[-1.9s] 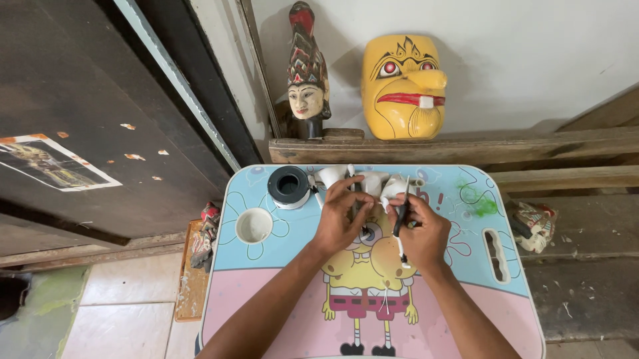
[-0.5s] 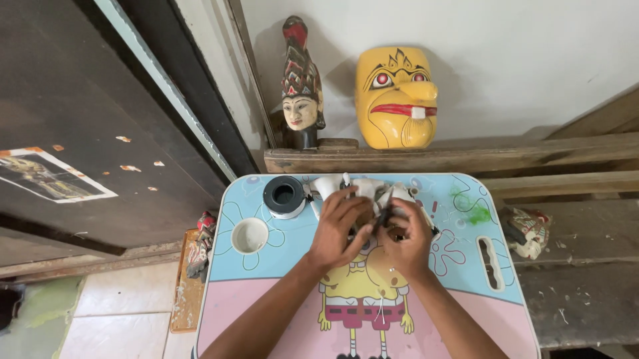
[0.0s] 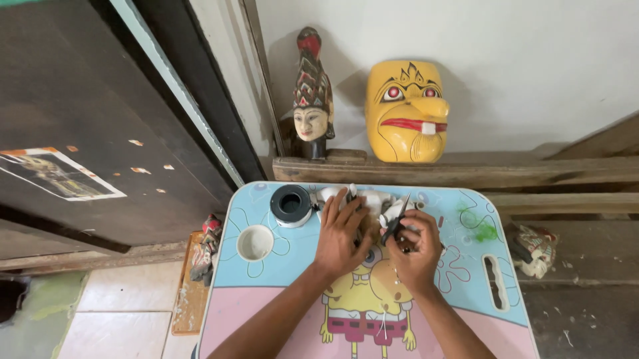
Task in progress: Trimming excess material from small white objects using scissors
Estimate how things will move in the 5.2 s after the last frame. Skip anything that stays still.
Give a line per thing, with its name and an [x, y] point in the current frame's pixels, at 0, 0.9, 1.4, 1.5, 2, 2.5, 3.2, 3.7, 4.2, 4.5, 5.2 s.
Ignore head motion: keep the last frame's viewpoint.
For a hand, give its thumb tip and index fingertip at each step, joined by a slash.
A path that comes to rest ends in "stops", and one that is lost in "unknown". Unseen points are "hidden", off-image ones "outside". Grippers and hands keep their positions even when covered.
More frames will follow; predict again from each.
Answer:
right hand: [387, 231]/[405, 224] [381, 232]/[396, 222] [382, 233]/[394, 227] [382, 234]/[394, 227] [384, 234]/[394, 229] [383, 234]/[394, 231] [383, 234]/[394, 230] [383, 234]/[393, 232] [382, 234]/[393, 232] stops

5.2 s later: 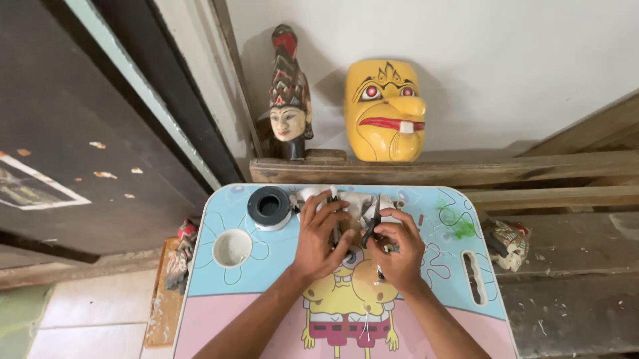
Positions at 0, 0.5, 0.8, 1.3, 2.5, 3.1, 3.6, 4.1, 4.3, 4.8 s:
black-handled scissors: [374, 220] [375, 220] [382, 214] [368, 222] [375, 216] [381, 213] [384, 212] [388, 210] [393, 221] [385, 224]
piece of white string: [366, 327] [366, 327] [366, 327] [366, 327] [366, 327] [366, 327] [366, 321] [366, 247] [357, 219] [364, 223]
left hand: [353, 231]/[351, 219] [368, 247]/[359, 226] [344, 224]/[342, 210] [347, 225]/[344, 216] [335, 222]/[331, 196] [370, 287]/[375, 269] [371, 323]/[374, 299] [368, 246]/[370, 243] [349, 220]/[348, 217] [355, 226]/[356, 220]
right hand: [370, 233]/[378, 232] [368, 230]/[382, 224] [378, 222]/[391, 215] [364, 229]/[375, 217] [377, 227]/[380, 212] [380, 223]/[387, 207] [378, 219]/[390, 207] [384, 219]/[401, 200] [369, 228]/[388, 208] [368, 225]/[378, 214]

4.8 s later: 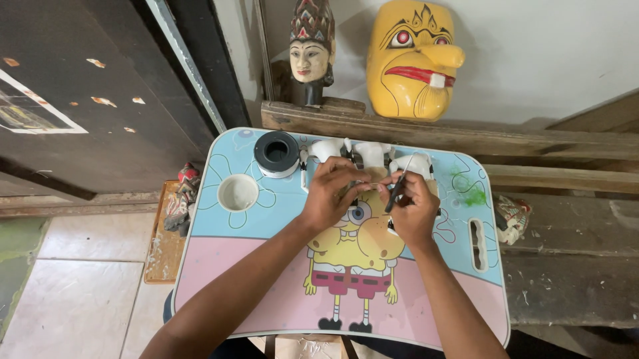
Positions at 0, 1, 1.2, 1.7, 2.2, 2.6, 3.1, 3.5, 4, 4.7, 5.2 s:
black-handled scissors: [398, 185] [397, 188] [395, 190] [396, 190] [395, 192] [394, 194] [397, 194] [395, 192] [397, 189] [433, 180] [448, 176]
black spool of white thread: [278, 154] [278, 154] [277, 156] [283, 166] stops
piece of white string: [375, 183] [373, 186] [375, 188] [376, 188] [376, 189] [375, 190] [372, 181] [374, 186] [374, 183] [384, 171] [389, 169]
left hand: [367, 185]/[369, 179] [312, 182]/[310, 179] [293, 196]/[298, 194] [302, 201]/[305, 197] [310, 202]/[317, 202] [315, 203]/[315, 201] [362, 181]/[365, 181] [364, 183]/[368, 184] [363, 179]/[365, 181] [353, 170]/[352, 168] [351, 168]/[350, 169]
right hand: [380, 185]/[392, 175] [380, 187]/[394, 176] [381, 186]/[392, 180] [383, 186]/[391, 183] [381, 188]/[390, 181] [378, 186]/[387, 181] [373, 192]/[391, 185] [373, 190]/[389, 187] [380, 185]/[390, 182] [415, 179]/[429, 174] [427, 176]/[442, 173]

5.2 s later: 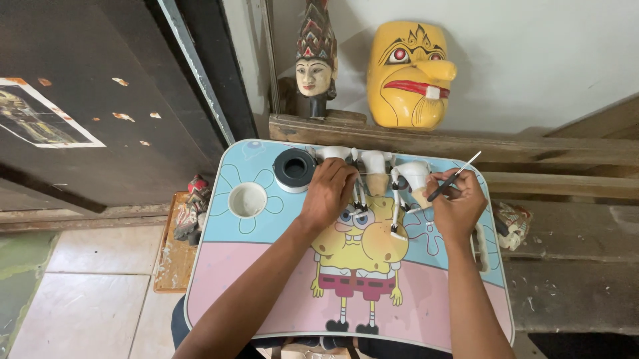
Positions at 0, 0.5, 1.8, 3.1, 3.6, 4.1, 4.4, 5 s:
black-handled scissors: [449, 181] [449, 180] [453, 182] [375, 207] stops
piece of white string: [392, 175] [391, 175] [391, 177] [381, 184] stops
right hand: [429, 181]/[443, 178] [425, 180]/[439, 179] [431, 177]/[451, 170] [363, 220]/[361, 210] stops

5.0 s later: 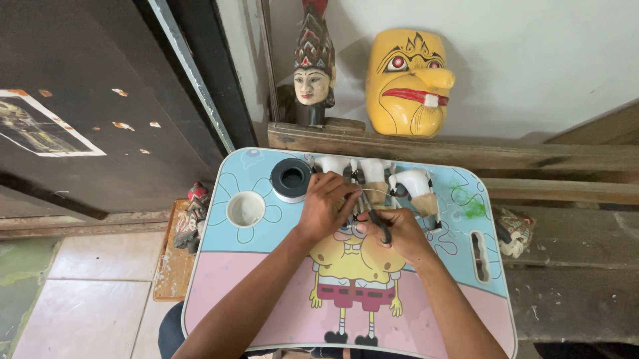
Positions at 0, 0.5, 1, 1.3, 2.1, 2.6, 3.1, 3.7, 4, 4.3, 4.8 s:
black-handled scissors: [372, 213] [371, 214] [371, 214] [371, 214] [369, 216] [398, 204] [399, 202] [393, 207] [413, 198] [414, 195] [420, 194]
piece of white string: [376, 190] [374, 191] [371, 192] [370, 192] [361, 186] [375, 198] [378, 203] [378, 203] [378, 189] [377, 184] [378, 182]
left hand: [360, 191]/[359, 191] [358, 188]/[358, 189] [358, 190]/[357, 189] [358, 190]/[359, 189] [350, 184]/[351, 186] [362, 198]/[370, 199] [367, 202]/[370, 200] [368, 203]/[368, 203] [358, 189]/[359, 187] [354, 184]/[354, 184] [347, 180]/[347, 179]
right hand: [361, 229]/[361, 220] [361, 229]/[359, 218] [362, 227]/[357, 218] [361, 226]/[357, 219] [356, 234]/[356, 221] [379, 205]/[385, 195] [401, 210]/[403, 200] [387, 209]/[392, 200] [397, 196]/[405, 197] [400, 192]/[407, 194] [406, 191]/[413, 191]

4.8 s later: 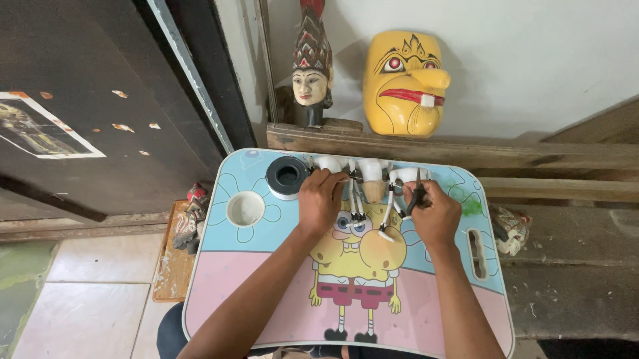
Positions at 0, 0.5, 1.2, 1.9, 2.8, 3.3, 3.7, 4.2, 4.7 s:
black-handled scissors: [417, 192] [403, 193] [404, 191] [402, 189] [392, 207] [403, 202] [418, 193] [399, 201] [385, 207]
piece of white string: [375, 181] [371, 183] [370, 180] [371, 180] [371, 192] [373, 185] [378, 184] [372, 185] [365, 195]
left hand: [345, 180]/[345, 178] [348, 182]/[348, 182] [346, 179]/[344, 178] [353, 188]/[345, 180] [361, 194]/[366, 196] [356, 186]/[357, 190] [352, 181]/[350, 185] [354, 186]/[356, 187] [356, 187]/[358, 189]
right hand: [404, 190]/[410, 190] [393, 195]/[402, 191] [396, 190]/[404, 189] [398, 190]/[403, 185] [371, 200]/[381, 198] [388, 191]/[394, 193] [404, 187]/[410, 188] [388, 199]/[398, 195] [368, 200]/[379, 202]

